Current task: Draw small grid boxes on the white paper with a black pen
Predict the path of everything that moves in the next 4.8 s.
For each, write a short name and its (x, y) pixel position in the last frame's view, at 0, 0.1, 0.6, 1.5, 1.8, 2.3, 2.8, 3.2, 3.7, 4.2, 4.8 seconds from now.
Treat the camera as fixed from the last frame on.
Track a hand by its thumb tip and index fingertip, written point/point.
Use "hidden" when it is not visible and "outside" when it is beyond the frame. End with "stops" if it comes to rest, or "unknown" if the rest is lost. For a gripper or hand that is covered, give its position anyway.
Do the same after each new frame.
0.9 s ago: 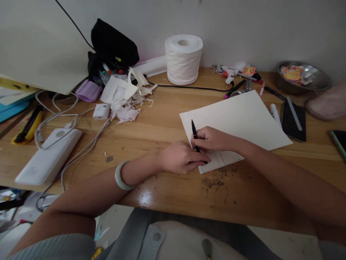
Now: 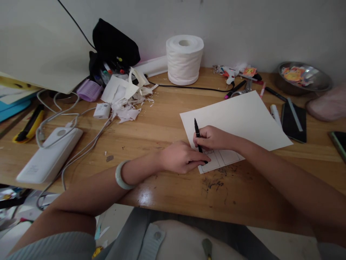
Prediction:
black pen: (198, 136) (198, 136) (237, 137) (245, 149) (244, 150) (245, 160) (245, 185) (227, 192) (229, 191) (233, 182) (232, 179)
right hand: (195, 142)/(199, 149) (195, 143)/(201, 149) (230, 136)/(227, 145) (236, 149)/(233, 155) (235, 149)/(232, 156) (233, 162)/(230, 167) (227, 179)/(221, 182) (215, 187)/(211, 184) (216, 187)/(213, 186) (220, 176)/(215, 177) (220, 174)/(216, 174)

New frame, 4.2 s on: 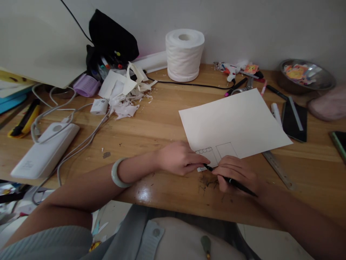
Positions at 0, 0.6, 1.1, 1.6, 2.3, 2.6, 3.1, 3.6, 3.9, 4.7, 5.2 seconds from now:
black pen: (230, 181) (230, 177) (224, 139) (197, 136) (196, 137) (198, 136) (207, 135) (243, 143) (242, 150) (227, 147) (235, 145)
small black pen cap: (204, 165) (204, 165) (204, 164) (205, 164) (205, 164) (204, 164) (205, 164) (203, 165) (203, 166) (200, 144) (202, 159)
left hand: (202, 166)/(208, 163) (202, 166)/(207, 163) (201, 166)/(207, 163) (199, 165)/(207, 164) (201, 165)/(207, 163) (201, 165)/(207, 163) (202, 166)/(207, 163) (202, 165)/(208, 163) (202, 167)/(208, 164) (197, 143)/(201, 138) (200, 161)/(206, 158)
right hand: (218, 174)/(212, 176) (218, 172)/(213, 172) (218, 139)/(215, 148) (194, 141)/(198, 149) (193, 140)/(197, 149) (194, 141)/(201, 148) (202, 136)/(204, 143) (234, 142)/(231, 151) (233, 151)/(229, 158) (221, 146)/(217, 151) (228, 143)/(224, 149)

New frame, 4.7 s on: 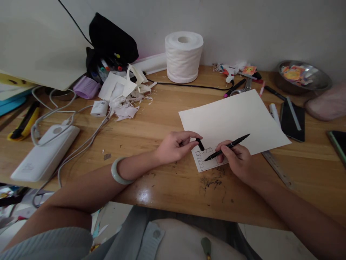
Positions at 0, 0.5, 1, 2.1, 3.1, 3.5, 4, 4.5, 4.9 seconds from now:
black pen: (227, 147) (235, 145) (232, 145) (231, 145) (231, 146) (230, 145) (229, 146) (225, 148) (226, 148)
small black pen cap: (201, 144) (202, 160) (203, 163) stops
left hand: (197, 144)/(201, 139) (201, 162)/(207, 159) (201, 165)/(207, 162) (202, 166)/(208, 163) stops
right hand: (221, 147)/(217, 152) (228, 143)/(224, 149) (226, 144)/(221, 149) (226, 144)/(220, 149) (224, 146)/(219, 150) (224, 145)/(219, 150) (223, 146)/(219, 150) (216, 150)/(212, 155) (218, 150)/(214, 156)

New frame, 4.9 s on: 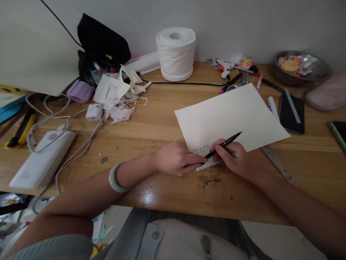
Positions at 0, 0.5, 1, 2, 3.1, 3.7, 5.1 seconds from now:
black pen: (223, 145) (217, 135) (193, 136) (220, 133) (223, 142) (223, 143) (226, 189)
right hand: (215, 147)/(211, 153) (209, 136)/(208, 144) (190, 142)/(192, 149) (214, 133)/(214, 141) (217, 142)/(216, 150) (217, 143)/(216, 151) (213, 182)/(209, 184)

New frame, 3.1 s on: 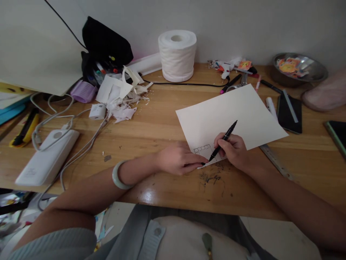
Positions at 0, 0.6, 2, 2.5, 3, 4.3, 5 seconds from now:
black pen: (223, 141) (223, 141) (226, 185) (229, 152) (228, 153) (195, 137) (207, 133)
right hand: (217, 140)/(216, 148) (217, 141)/(216, 149) (213, 179)/(210, 180) (218, 155)/(213, 157) (218, 157)/(214, 160) (192, 143)/(198, 150) (202, 132)/(204, 139)

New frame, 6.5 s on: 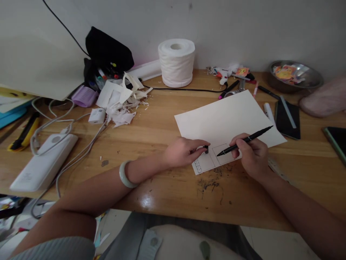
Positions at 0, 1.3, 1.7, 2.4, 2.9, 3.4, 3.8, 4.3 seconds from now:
black pen: (245, 141) (241, 152) (229, 174) (228, 173) (239, 151) (236, 154) (235, 147) (235, 141)
small black pen cap: (206, 149) (211, 152) stops
left hand: (205, 150)/(209, 145) (209, 153)/(215, 150) stops
right hand: (236, 139)/(230, 147) (228, 154)/(225, 156) (219, 168)/(215, 168) (220, 167)/(217, 169) (227, 152)/(223, 153) (225, 152)/(221, 156) (225, 149)/(221, 152) (225, 142)/(220, 146)

